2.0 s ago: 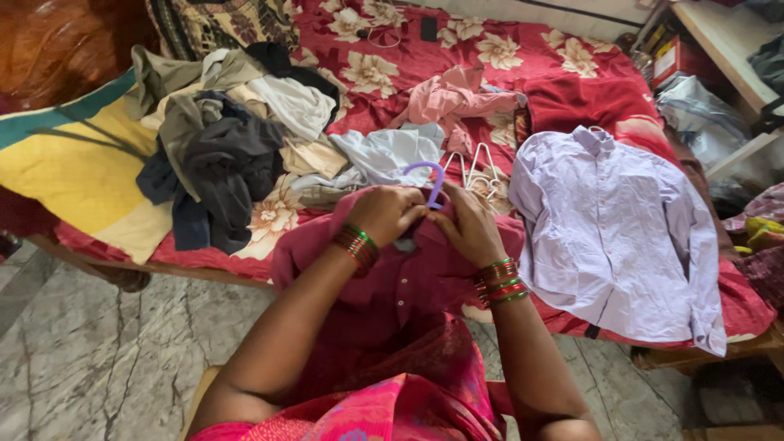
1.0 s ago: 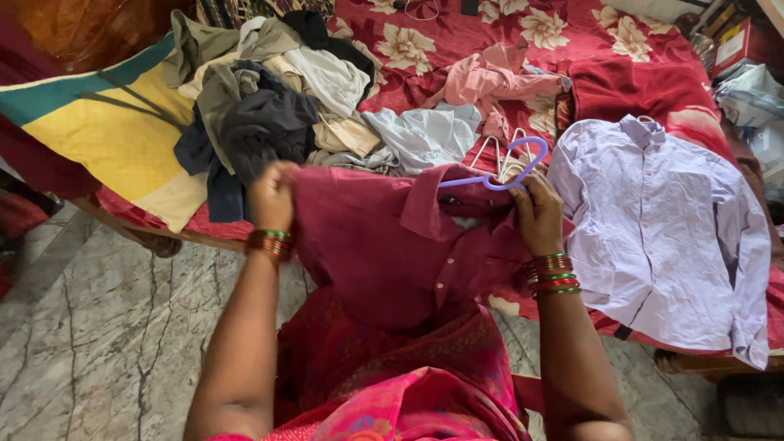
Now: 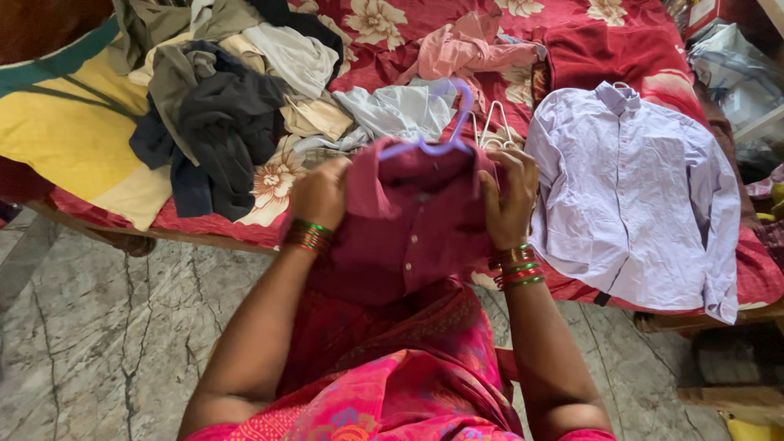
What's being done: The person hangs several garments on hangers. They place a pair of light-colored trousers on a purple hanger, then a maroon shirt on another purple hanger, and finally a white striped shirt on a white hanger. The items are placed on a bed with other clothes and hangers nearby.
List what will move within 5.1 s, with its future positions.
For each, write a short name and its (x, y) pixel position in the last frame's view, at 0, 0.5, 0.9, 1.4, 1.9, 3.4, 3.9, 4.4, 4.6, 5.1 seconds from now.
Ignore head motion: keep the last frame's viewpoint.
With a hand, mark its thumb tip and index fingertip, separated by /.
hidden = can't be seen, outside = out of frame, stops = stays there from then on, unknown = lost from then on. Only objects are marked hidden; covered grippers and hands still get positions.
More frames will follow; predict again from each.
maroon button-up shirt: (402, 239) (448, 133) (435, 143) (445, 142) (405, 120) (362, 131) (363, 126) (363, 154) stops
purple plastic hanger: (441, 143) (401, 12) (403, 15) (378, 3) outside (338, 56) stops
light grey trousers: (435, 221) (445, 232) hidden hidden hidden (414, 188) (428, 152) (429, 192) (425, 186) (433, 164)
left hand: (345, 167)/(348, 162) (325, 89)/(334, 80) (342, 106)/(352, 95) (343, 100)/(353, 87) (329, 14)/(321, 9) (360, 146)/(348, 140) (360, 170)/(359, 166) (362, 226)/(352, 215) (368, 246)/(363, 245) (387, 306)/(385, 304)
right hand: (483, 175)/(491, 160) (464, 222)/(488, 196) (435, 262)/(428, 255) (487, 233)/(474, 226) (455, 217)/(456, 223) (417, 227)/(418, 219) (434, 171)/(437, 160) (451, 231)/(457, 203) (451, 219)/(455, 207) (466, 194)/(468, 197)

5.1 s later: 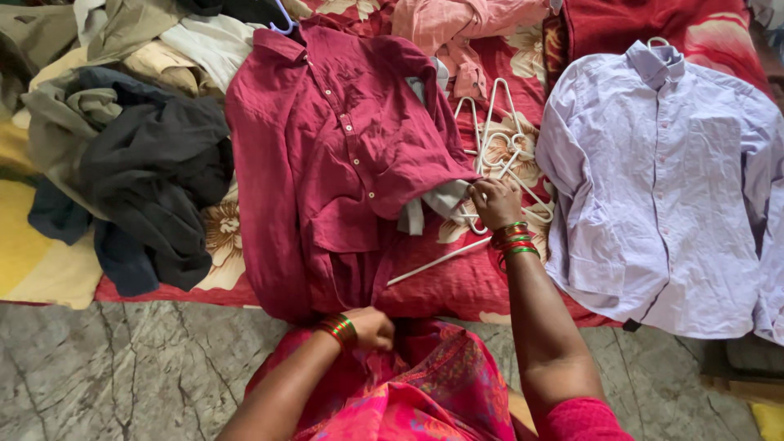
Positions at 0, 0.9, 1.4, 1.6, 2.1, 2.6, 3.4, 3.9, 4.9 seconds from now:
maroon button-up shirt: (341, 153) (341, 152) (344, 150) (345, 153) (340, 150) (348, 152) (355, 163) (352, 153) (357, 160)
light grey trousers: (439, 203) (439, 203) (439, 203) (439, 203) (433, 191) (428, 178) (437, 197) (418, 217) (439, 222)
left hand: (387, 341)/(385, 336) (404, 256)/(405, 247) (425, 260)/(430, 255) (399, 225)/(396, 203) (415, 158)/(411, 153) (418, 222)/(402, 217) (410, 240)/(404, 238) (368, 221)/(365, 216) (389, 262)/(382, 241)
right hand: (470, 192)/(472, 193) (446, 221)/(444, 219) (507, 216)/(502, 216) (488, 214)/(480, 209) (466, 195)/(471, 191) (449, 204)/(456, 192) (420, 217)/(420, 208) (428, 202)/(436, 186) (452, 230)/(465, 209)

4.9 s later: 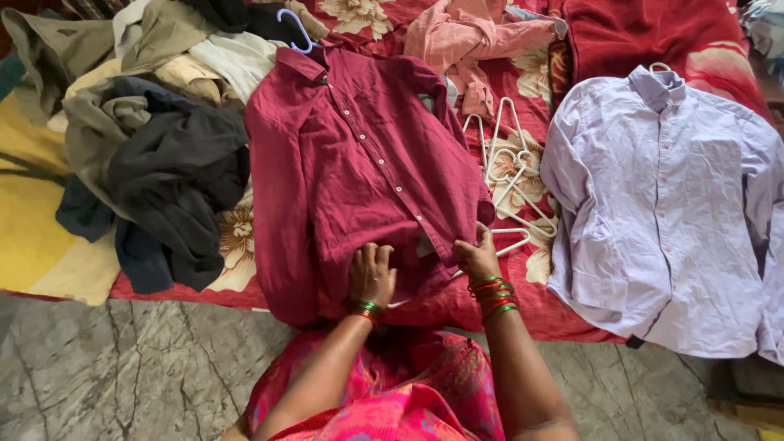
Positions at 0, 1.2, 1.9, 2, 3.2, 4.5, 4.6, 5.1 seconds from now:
left hand: (394, 271)/(388, 250) (430, 286)/(431, 276) (450, 269)/(452, 235) (460, 270)/(456, 236) (334, 287)/(340, 278) (379, 290)/(376, 288) (378, 284)/(374, 282) (394, 300)/(388, 283)
right hand: (455, 241)/(468, 221) (436, 269)/(431, 251) (487, 204)/(487, 197) (520, 202)/(520, 197) (392, 264)/(392, 264) (421, 275)/(414, 267) (418, 291)/(410, 271) (402, 297)/(397, 269)

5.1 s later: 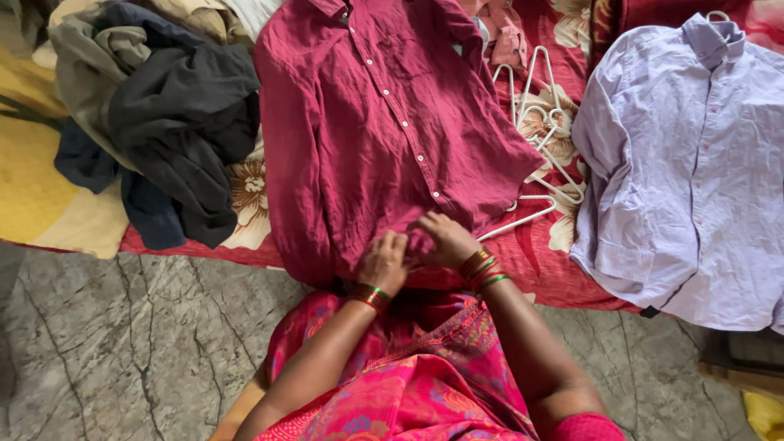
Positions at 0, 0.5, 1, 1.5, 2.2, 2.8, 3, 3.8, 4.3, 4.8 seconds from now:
maroon button-up shirt: (386, 129) (392, 132) (389, 122) (396, 121) (394, 117) (389, 119) (390, 123) (391, 139) (387, 167) (378, 179)
purple plastic hanger: outside outside outside outside outside outside outside outside (355, 10) (346, 36)
left hand: (408, 262)/(404, 244) (409, 225)/(406, 222) (421, 214)/(416, 204) (395, 172)/(388, 162) (411, 187)/(404, 175) (381, 194)/(367, 175) (363, 209)/(339, 175) (392, 210)/(376, 211) (351, 238)/(350, 230) (349, 192)/(324, 192)
right hand: (417, 260)/(415, 230) (409, 247)/(406, 256) (424, 198)/(418, 189) (439, 208)/(434, 192) (430, 220)/(423, 205) (452, 207)/(475, 178) (426, 210)/(445, 163) (506, 179)/(514, 172) (515, 237)/(511, 236) (420, 198)/(433, 156)

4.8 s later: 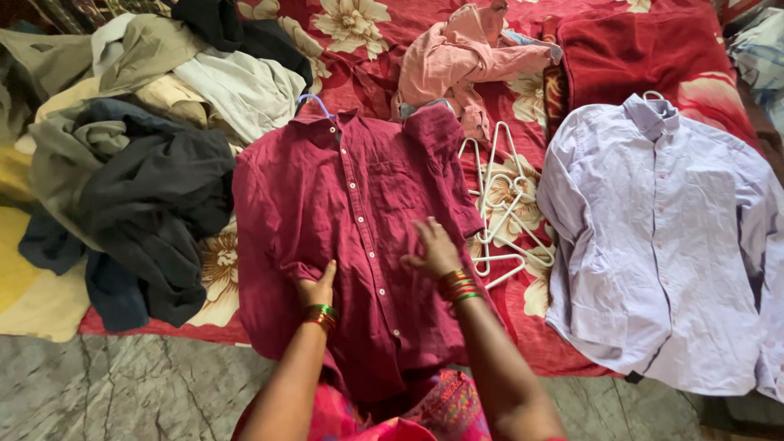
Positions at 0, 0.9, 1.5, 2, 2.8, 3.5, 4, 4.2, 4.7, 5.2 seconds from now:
maroon button-up shirt: (361, 245) (372, 267) (372, 260) (371, 258) (406, 390) outside outside outside outside (597, 440)
purple plastic hanger: (326, 115) (329, 146) (330, 155) (357, 160) (468, 264) (410, 308) (413, 300) (444, 313) (596, 309) outside
light grey trousers: hidden hidden hidden hidden hidden (418, 337) (440, 334) (470, 339) (551, 355) (664, 333)
left hand: (332, 260)/(308, 260) (362, 329)/(350, 330) (303, 199)/(286, 178) (306, 192)/(302, 185) (375, 290)/(379, 272) (418, 319)/(413, 301) (430, 322)/(429, 306) (456, 339)/(462, 325) (524, 398)/(534, 325) (526, 342)/(521, 306)
right hand: (404, 263)/(414, 221) (431, 284)/(425, 262) (409, 287)/(403, 266) (404, 284)/(397, 260) (490, 284)/(504, 268) (459, 330)/(465, 294) (485, 356)/(480, 306) (509, 345)/(490, 309) (625, 307)/(632, 299) outside

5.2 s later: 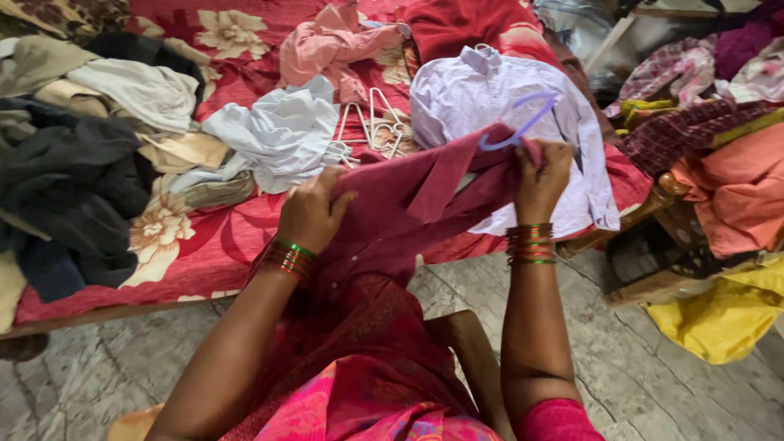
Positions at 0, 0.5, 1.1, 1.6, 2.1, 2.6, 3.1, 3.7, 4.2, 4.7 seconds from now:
maroon button-up shirt: (398, 220) (537, 228) (508, 238) (533, 187) (505, 136) (488, 141) (505, 145) stops
purple plastic hanger: (508, 138) (714, 138) (602, 159) (574, 121) (536, 94) (507, 74) (485, 58) stops
light grey trousers: (464, 183) (507, 189) (557, 197) (553, 152) hidden hidden hidden hidden hidden hidden
left hand: (358, 191)/(348, 169) (469, 180)/(465, 164) (451, 207)/(450, 186) (466, 248)/(437, 206) (473, 146)/(443, 118) (446, 228)/(436, 205) (448, 258)/(446, 235) (389, 267)/(383, 243) (341, 253)/(334, 233) (319, 219)/(316, 202)
right hand: (519, 146)/(532, 143) (719, 155)/(732, 151) (624, 170)/(639, 165) (620, 115)/(633, 104) unknown

